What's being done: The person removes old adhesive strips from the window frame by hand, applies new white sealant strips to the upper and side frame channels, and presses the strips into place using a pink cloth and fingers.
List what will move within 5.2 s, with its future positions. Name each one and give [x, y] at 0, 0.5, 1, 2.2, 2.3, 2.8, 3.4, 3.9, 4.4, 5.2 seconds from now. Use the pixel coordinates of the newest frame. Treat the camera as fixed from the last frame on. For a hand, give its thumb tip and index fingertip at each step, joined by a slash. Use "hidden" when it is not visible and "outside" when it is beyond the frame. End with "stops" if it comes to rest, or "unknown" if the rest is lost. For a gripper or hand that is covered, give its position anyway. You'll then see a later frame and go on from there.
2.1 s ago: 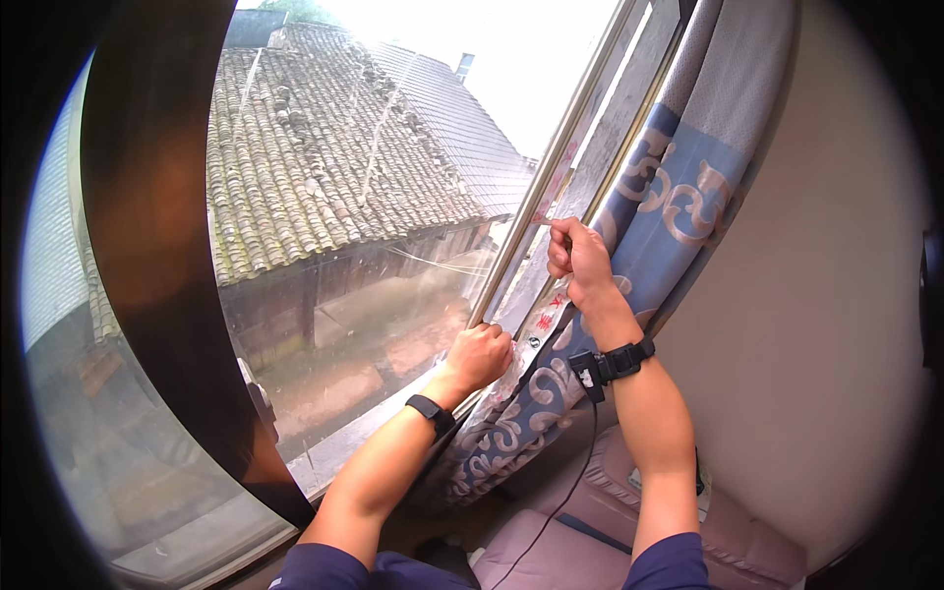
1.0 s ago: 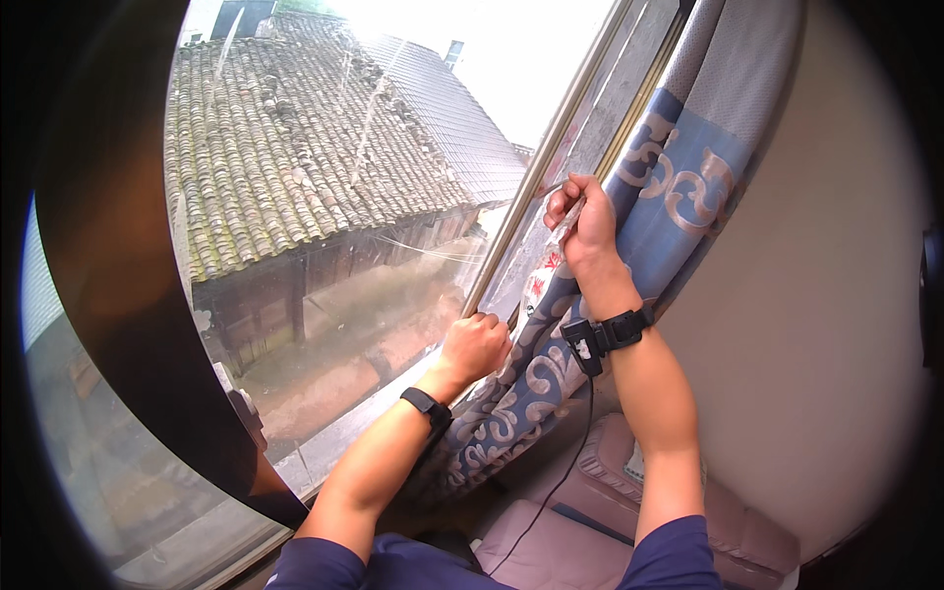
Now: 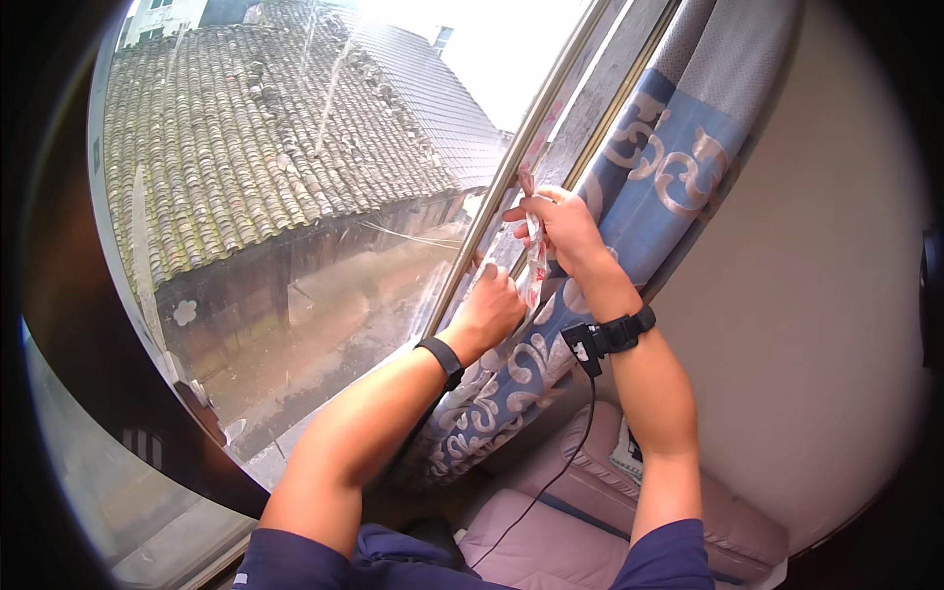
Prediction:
white plastic film strip with red print: [535, 258] [536, 286] [546, 286] [584, 277] [589, 277] [613, 279] [642, 279] [660, 284] [682, 282] [715, 279]
left hand: [512, 307]/[504, 302] [493, 252]/[491, 239] [502, 248]/[494, 232] [498, 244]/[492, 232] [496, 243]/[489, 230] [498, 243]/[491, 229] [499, 240]/[492, 232] [496, 239]/[491, 228] [499, 244]/[491, 233] [493, 239]/[490, 229]
right hand: [528, 196]/[521, 200] [508, 181]/[516, 192] [531, 177]/[526, 200] [574, 167]/[572, 186] [577, 166]/[575, 185] [600, 164]/[599, 183] [627, 159]/[626, 180] [647, 159]/[645, 181] unknown

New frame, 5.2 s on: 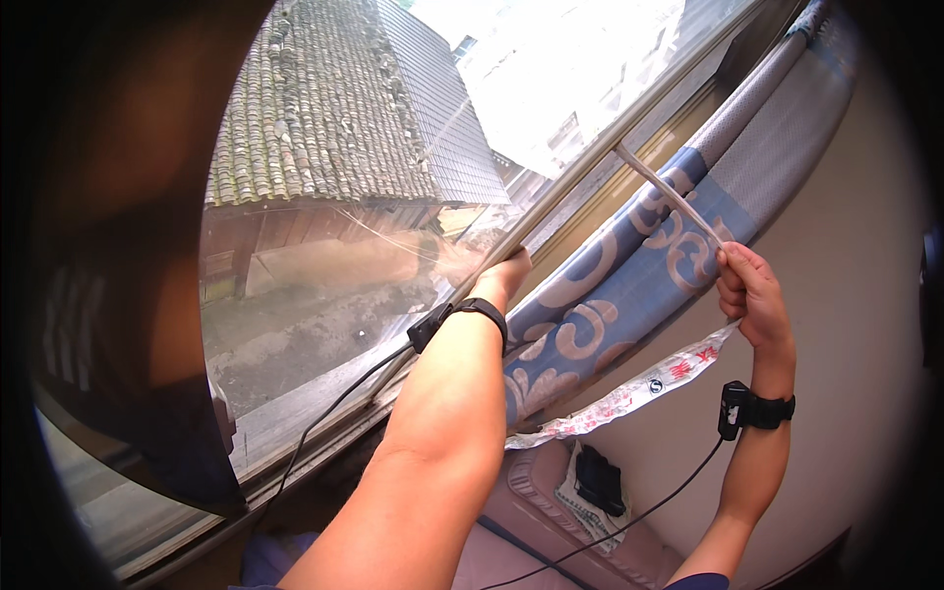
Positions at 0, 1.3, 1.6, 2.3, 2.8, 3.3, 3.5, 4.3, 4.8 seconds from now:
white plastic film strip with red print: [708, 350] [743, 358] [752, 361] hidden hidden [764, 376] [767, 376] [775, 379] [775, 384]
left hand: [494, 265]/[492, 254] [493, 270]/[488, 259] [491, 272]/[484, 260] [488, 272]/[482, 258] [488, 277]/[483, 264] [488, 277]/[482, 261] [486, 277]/[480, 262] [482, 283]/[474, 271] [479, 283]/[471, 272]
right hand: [732, 246]/[726, 264] [775, 264]/[768, 276] [779, 268]/[773, 283] unknown

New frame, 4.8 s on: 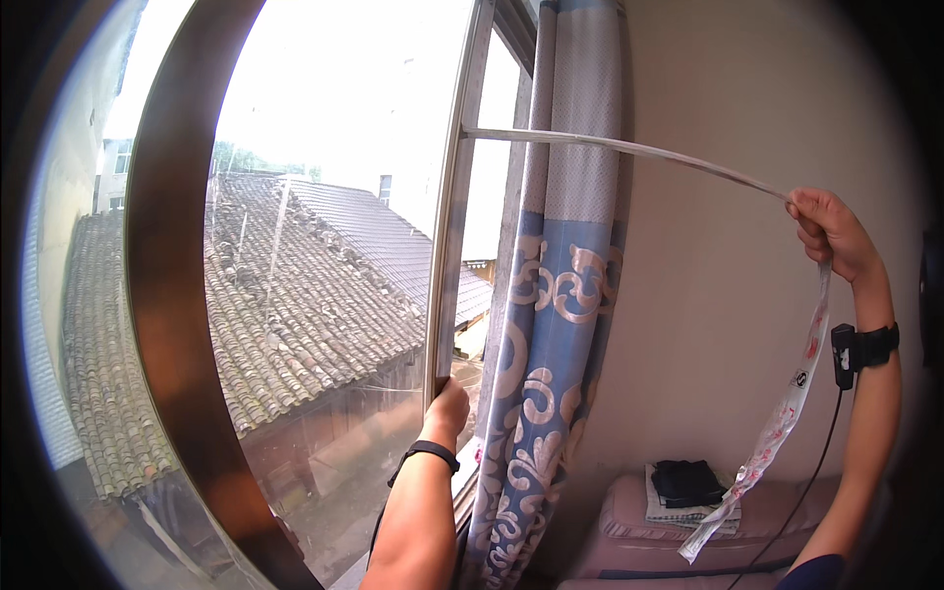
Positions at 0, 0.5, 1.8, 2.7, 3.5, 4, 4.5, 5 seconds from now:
white plastic film strip with red print: [822, 295] [824, 296] [856, 288] [904, 255] [872, 215] [561, 133] [503, 169] [496, 198]
right hand: [796, 194]/[801, 221] [804, 201]/[807, 226] [841, 202]/[842, 221] [889, 164]/[887, 181] [864, 132]/[857, 141] [494, 20]/[536, 10] [483, 65]/[486, 71] [485, 52]/[487, 70]

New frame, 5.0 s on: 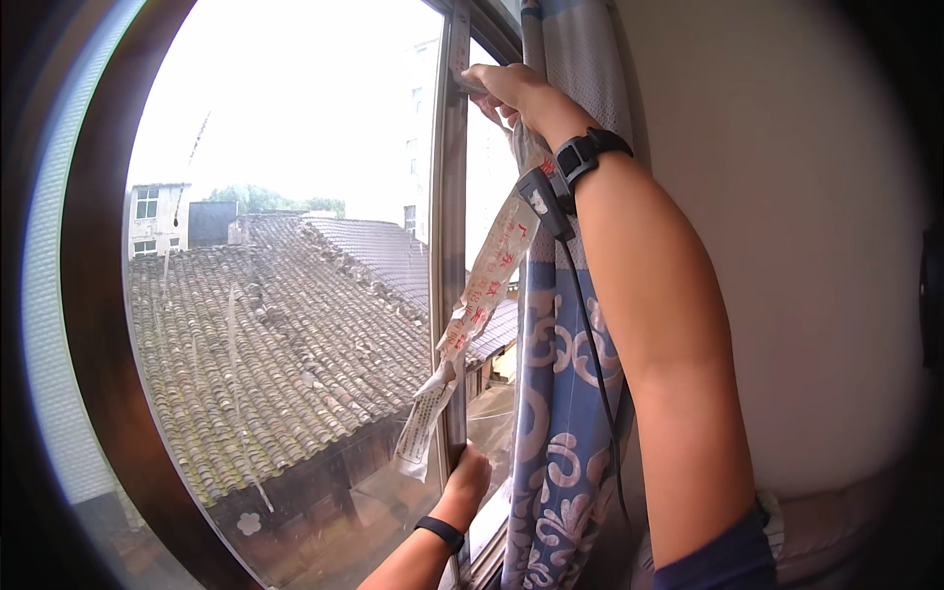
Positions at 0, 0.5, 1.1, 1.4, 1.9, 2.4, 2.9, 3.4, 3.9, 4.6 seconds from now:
white plastic film strip with red print: [506, 243] [492, 224] [530, 231] [541, 219] [594, 228] [597, 212] [627, 208] [652, 197] [671, 181] [655, 434]
left hand: [480, 474]/[468, 470] [485, 472]/[471, 472] [483, 464]/[471, 465] [480, 470]/[468, 471] [487, 471]/[472, 469] [486, 471]/[473, 468] [487, 468]/[473, 468] [490, 469]/[477, 467] [490, 470]/[479, 464] [543, 478]/[534, 481]
right hand: [470, 77]/[476, 97] [469, 61]/[473, 80] [485, 49]/[496, 65] [501, 38]/[510, 52] [513, 24]/[529, 45] [536, 9]/[546, 20] outside/[556, 6] outside outside/[600, 4] [751, 372]/[715, 416]

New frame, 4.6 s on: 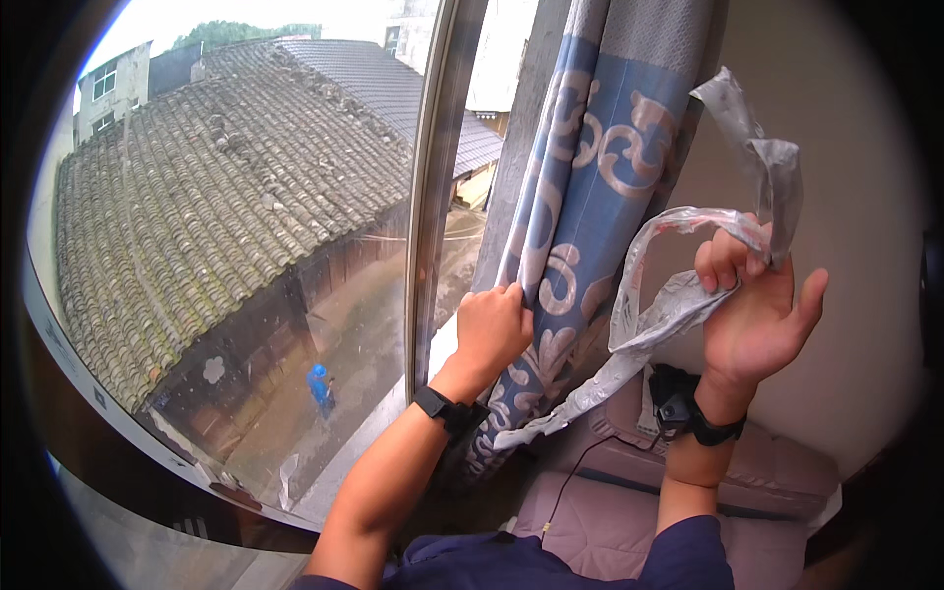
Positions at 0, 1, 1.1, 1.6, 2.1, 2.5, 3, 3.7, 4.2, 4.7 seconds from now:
white plastic film strip with red print: [693, 280] [415, 535] [413, 534] [371, 565] outside outside outside hidden hidden hidden
left hand: [524, 310]/[513, 311] [444, 516]/[418, 503] [440, 535]/[394, 516] outside/[385, 572] outside outside outside [386, 559]/[393, 559] [446, 457]/[433, 470] [470, 394]/[403, 409]
right hand: [812, 253]/[761, 285] [445, 536]/[418, 532] [432, 541]/[425, 536] [373, 579]/[367, 560] outside outside outside [499, 216]/[484, 228] [456, 222]/[452, 232] [414, 414]/[403, 426]

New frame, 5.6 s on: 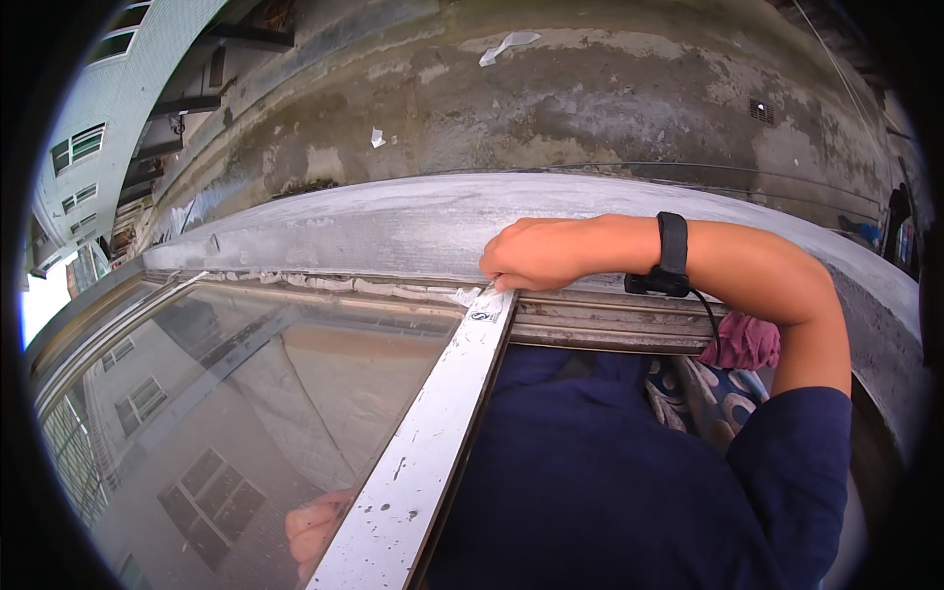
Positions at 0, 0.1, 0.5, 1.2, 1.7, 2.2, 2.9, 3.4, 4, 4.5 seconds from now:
left hand: outside/[344, 541] outside/[341, 547] outside/[350, 554] outside/[334, 552] [392, 559]/[362, 530] [431, 509]/[396, 495] [398, 484]/[393, 459] [410, 447]/[412, 420] [452, 574]/[380, 511] [401, 501]/[380, 514]
right hand: [504, 292]/[505, 280] [504, 290]/[508, 278] [506, 293]/[505, 280] [511, 289]/[517, 281] [505, 294]/[508, 284] [513, 289]/[511, 287] [493, 277]/[494, 268] [497, 288]/[498, 278] [483, 297]/[483, 290] [484, 301]/[474, 293]

